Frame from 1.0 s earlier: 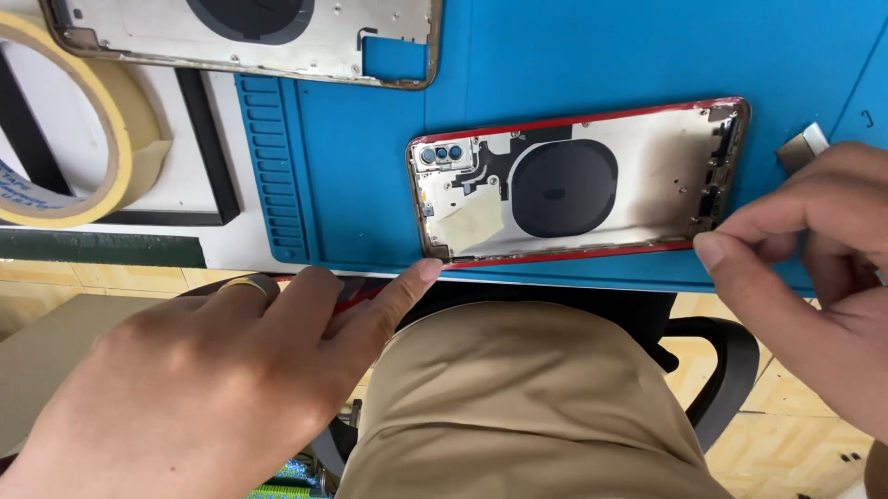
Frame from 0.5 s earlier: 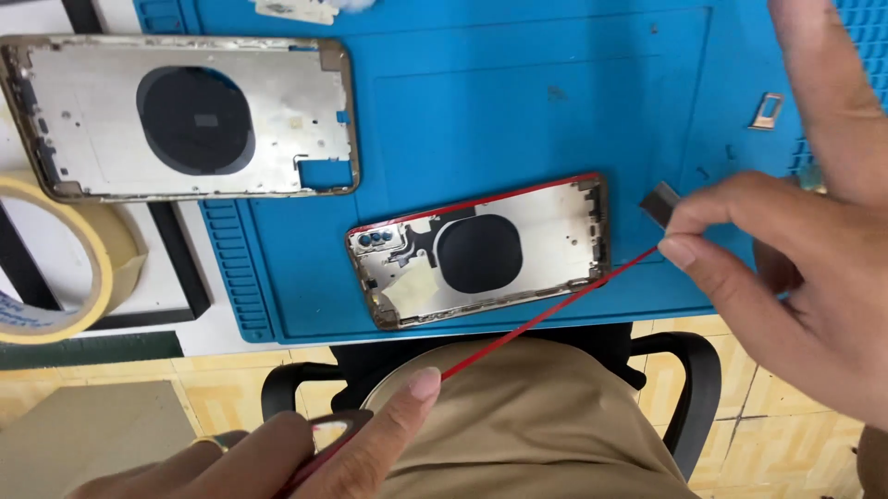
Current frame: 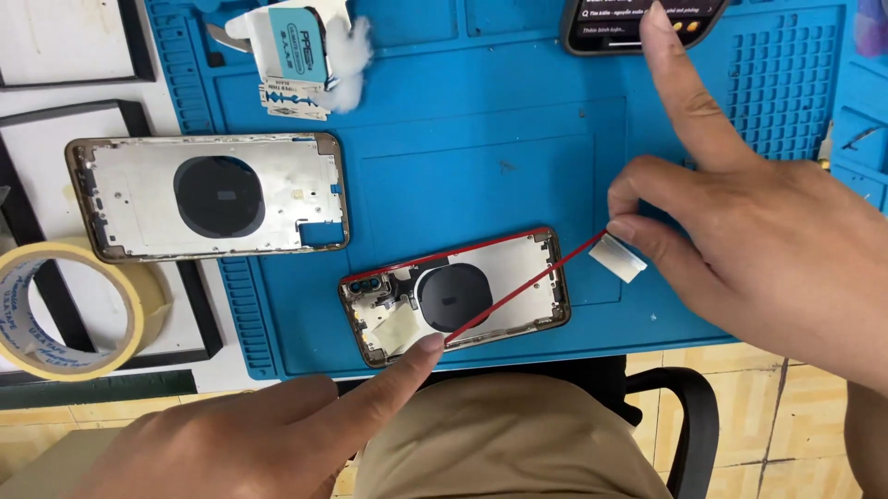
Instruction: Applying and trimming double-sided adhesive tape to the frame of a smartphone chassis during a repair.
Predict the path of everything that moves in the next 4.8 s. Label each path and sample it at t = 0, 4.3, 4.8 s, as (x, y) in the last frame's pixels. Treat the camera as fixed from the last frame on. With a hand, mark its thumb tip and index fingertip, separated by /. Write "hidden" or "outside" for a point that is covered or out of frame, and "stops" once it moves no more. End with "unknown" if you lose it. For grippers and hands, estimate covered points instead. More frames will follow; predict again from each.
roll of thin red double-sided tape: (340, 395) (192, 390) (205, 386)
right hand: (623, 225)/(621, 231) (655, 151)/(648, 137) (659, 144)/(649, 127)

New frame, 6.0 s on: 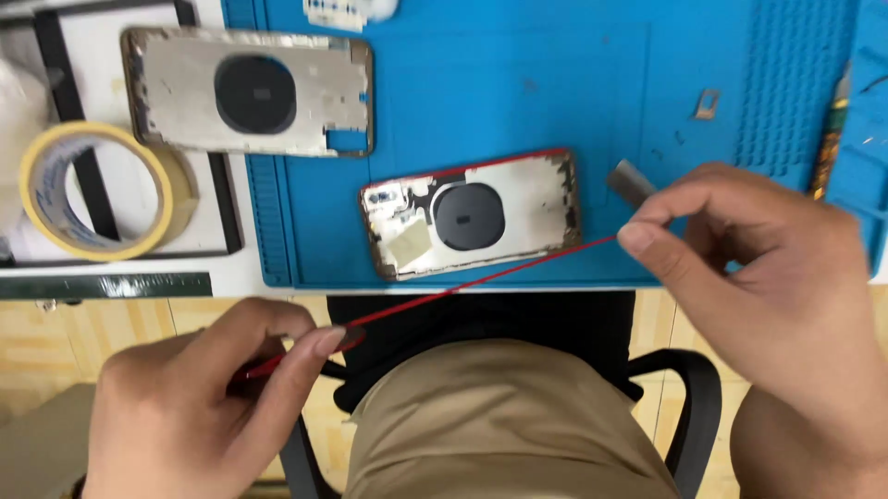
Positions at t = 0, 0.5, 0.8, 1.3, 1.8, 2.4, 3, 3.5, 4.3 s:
roll of thin red double-sided tape: (294, 358) (287, 324) (281, 318) (277, 317) (282, 318) (252, 322) hidden hidden hidden
left hand: (326, 338)/(310, 346) (340, 296)/(309, 324) (330, 291)/(300, 315) (329, 292)/(300, 313) (334, 291)/(302, 315) (320, 274)/(284, 279) (478, 261)/(468, 301) (495, 253)/(494, 275) (498, 254)/(490, 281)
right hand: (630, 224)/(639, 233) (589, 240)/(606, 243) (574, 252)/(587, 259) (565, 257)/(575, 255) (564, 262)/(570, 256) (578, 266)/(580, 264) (567, 267)/(572, 265) (585, 293)/(573, 258) (581, 263)/(572, 242)

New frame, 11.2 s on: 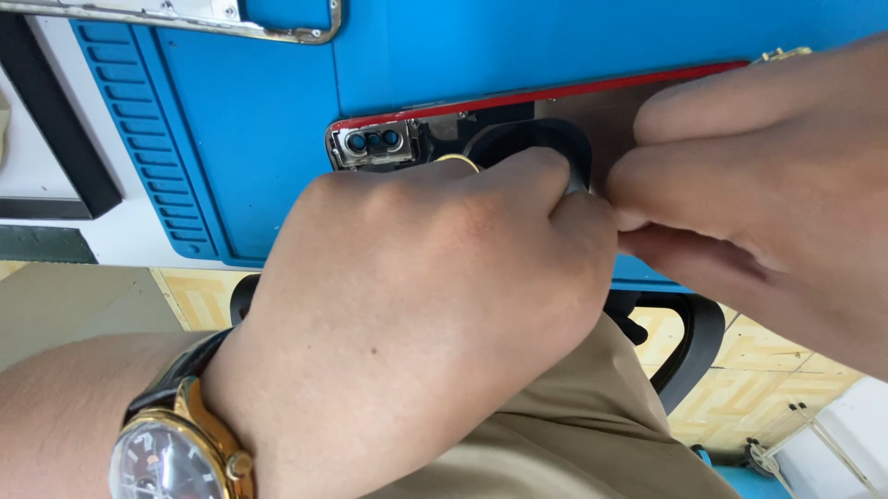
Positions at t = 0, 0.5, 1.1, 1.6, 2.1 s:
roll of thin red double-sided tape: hidden hidden (261, 429) (174, 364) (138, 348)
left hand: (516, 223)/(521, 272) (519, 239)/(533, 260) outside/(332, 444) (221, 324)/(214, 343) (215, 304)/(189, 320)

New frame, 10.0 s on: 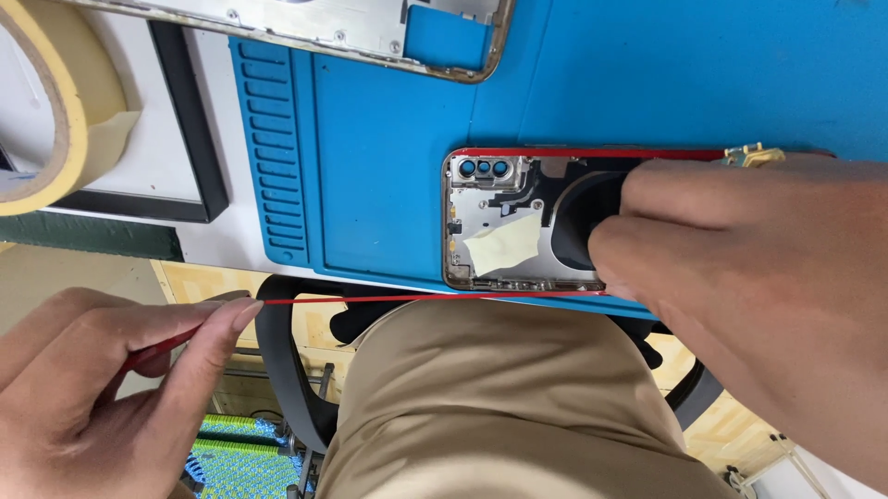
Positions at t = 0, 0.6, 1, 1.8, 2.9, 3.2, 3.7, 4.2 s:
roll of thin red double-sided tape: (173, 337) (182, 335) (187, 332) (194, 330) (186, 343) (185, 346) (175, 331) (184, 322)
left hand: (248, 309)/(223, 314) (247, 292)/(219, 312) (258, 287)/(218, 321) (257, 289)/(221, 325) (238, 316)/(197, 338) (235, 314)/(192, 338) (225, 296)/(187, 323) (214, 282)/(179, 312)

